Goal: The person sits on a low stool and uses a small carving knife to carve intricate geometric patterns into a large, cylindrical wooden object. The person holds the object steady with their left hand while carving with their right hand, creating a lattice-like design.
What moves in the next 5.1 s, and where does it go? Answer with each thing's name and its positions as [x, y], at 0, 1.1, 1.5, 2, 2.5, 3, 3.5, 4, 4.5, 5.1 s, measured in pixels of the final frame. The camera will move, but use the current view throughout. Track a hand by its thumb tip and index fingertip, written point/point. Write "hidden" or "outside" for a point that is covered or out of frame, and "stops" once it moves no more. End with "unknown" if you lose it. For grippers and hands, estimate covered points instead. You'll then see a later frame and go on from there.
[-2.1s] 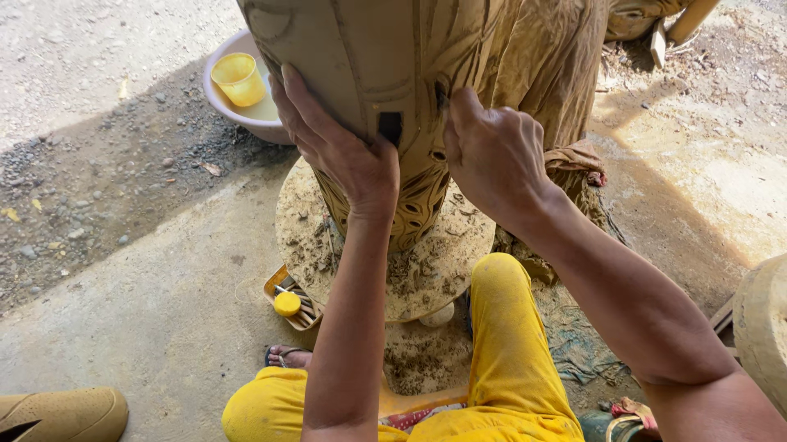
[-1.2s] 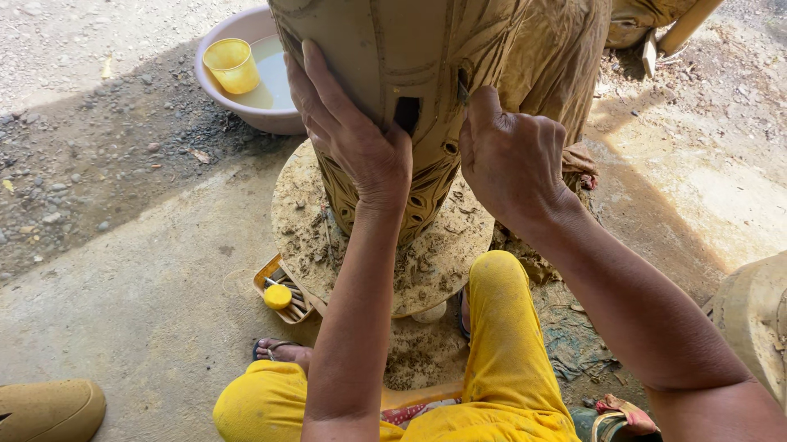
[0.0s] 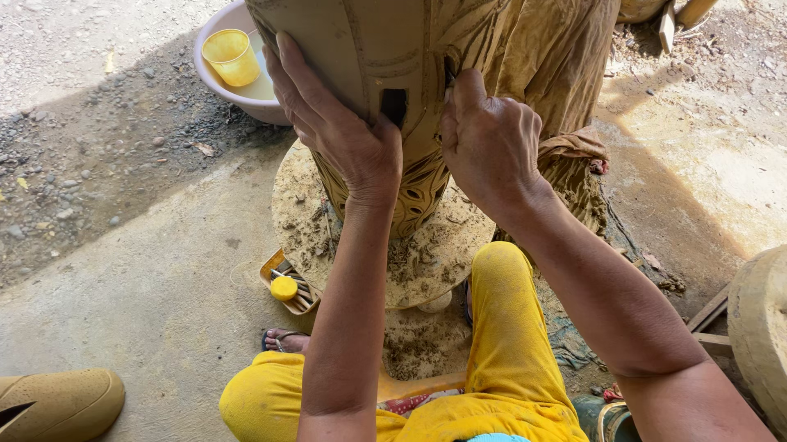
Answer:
small carving knife: [450, 82] [439, 78] [460, 99] [437, 88] [491, 214] [472, 155] [448, 109] [440, 91] [432, 80] [443, 99]
left hand: [365, 95]/[282, 58] [360, 94]/[275, 57] [357, 95]/[272, 56] [360, 96]/[274, 55] [367, 116]/[283, 68] [405, 260]/[398, 245] [366, 164]/[277, 123] [368, 122]/[266, 61] [366, 123]/[258, 50] [361, 114]/[264, 49]
right hand: [453, 98]/[461, 108] [443, 98]/[452, 117] [464, 120]/[476, 132] [441, 102]/[449, 120] [495, 225]/[487, 213] [484, 168]/[477, 166] [453, 117]/[468, 136] [450, 117]/[464, 121] [434, 99]/[445, 108] [446, 120]/[455, 129]

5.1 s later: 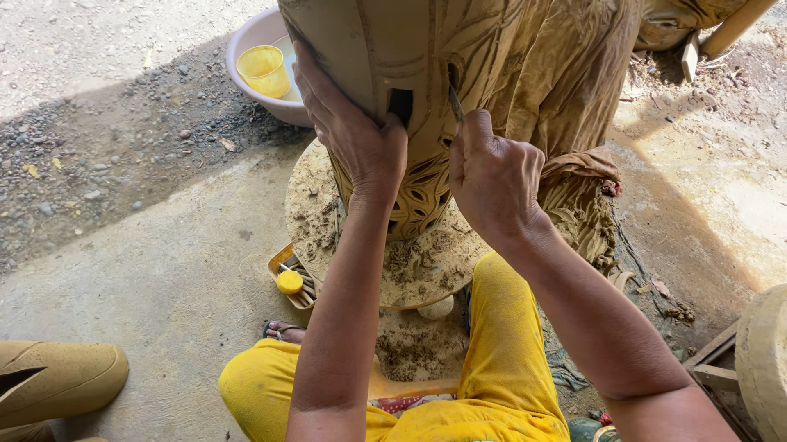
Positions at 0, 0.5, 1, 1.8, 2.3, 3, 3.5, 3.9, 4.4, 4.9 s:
small carving knife: [457, 108] [457, 101] [457, 109] [489, 185] [460, 117] [440, 97] [452, 116] [462, 97] [445, 94] [468, 213]
left hand: [379, 117]/[293, 50] [377, 119]/[289, 47] [378, 121]/[292, 53] [436, 117]/[428, 58] [370, 127]/[314, 93] [358, 101]/[291, 47] [367, 100]/[292, 50] [375, 94]/[296, 53] [363, 103]/[299, 48] [461, 131]/[463, 67]
right hand: [458, 128]/[467, 137] [466, 117]/[474, 133] [462, 123]/[469, 139] [497, 196]/[495, 210] [480, 122]/[471, 144] [451, 95]/[446, 111] [471, 113]/[460, 122] [478, 96]/[469, 104] [458, 93]/[451, 118] [479, 223]/[473, 237]

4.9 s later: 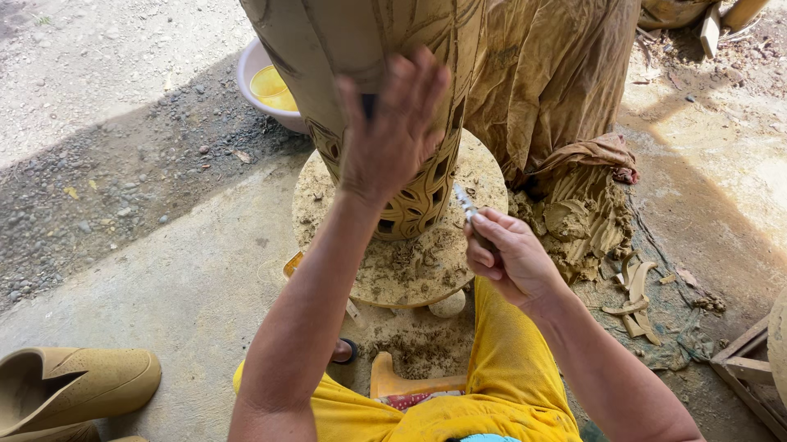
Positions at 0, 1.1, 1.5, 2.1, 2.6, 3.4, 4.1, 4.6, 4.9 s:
small carving knife: [469, 210] [506, 156] [457, 88] [445, 85] [441, 89] [436, 105] [437, 123] [452, 84] [453, 82]
left hand: [454, 129]/[447, 67] [389, 186]/[373, 158] [394, 126]/[367, 102] [382, 126]/[378, 110] [389, 124]/[395, 120] [393, 125]/[398, 119] [396, 118]/[400, 108] stops
right hand: [481, 219]/[475, 234] [520, 169]/[513, 166] [467, 97]/[462, 106] [454, 94]/[448, 104] [446, 97]/[444, 117] [435, 124]/[443, 132] [445, 132]/[442, 146] [460, 92]/[464, 111] [462, 94]/[466, 107]

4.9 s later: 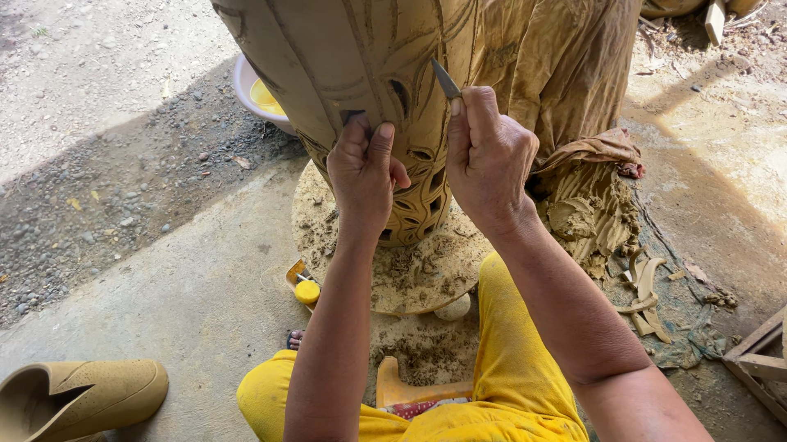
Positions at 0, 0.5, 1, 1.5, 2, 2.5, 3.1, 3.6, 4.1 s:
small carving knife: [449, 86] [443, 103] [435, 118] [452, 98] [445, 93] [436, 108] [447, 93] [441, 89] [445, 105]
right hand: [459, 98]/[463, 112] [450, 114]/[455, 130] [438, 131]/[442, 151] [463, 107]/[463, 119] [456, 97]/[459, 114] [443, 119]/[446, 132] [457, 100]/[458, 114] [447, 98]/[448, 121] [456, 113]/[458, 129]

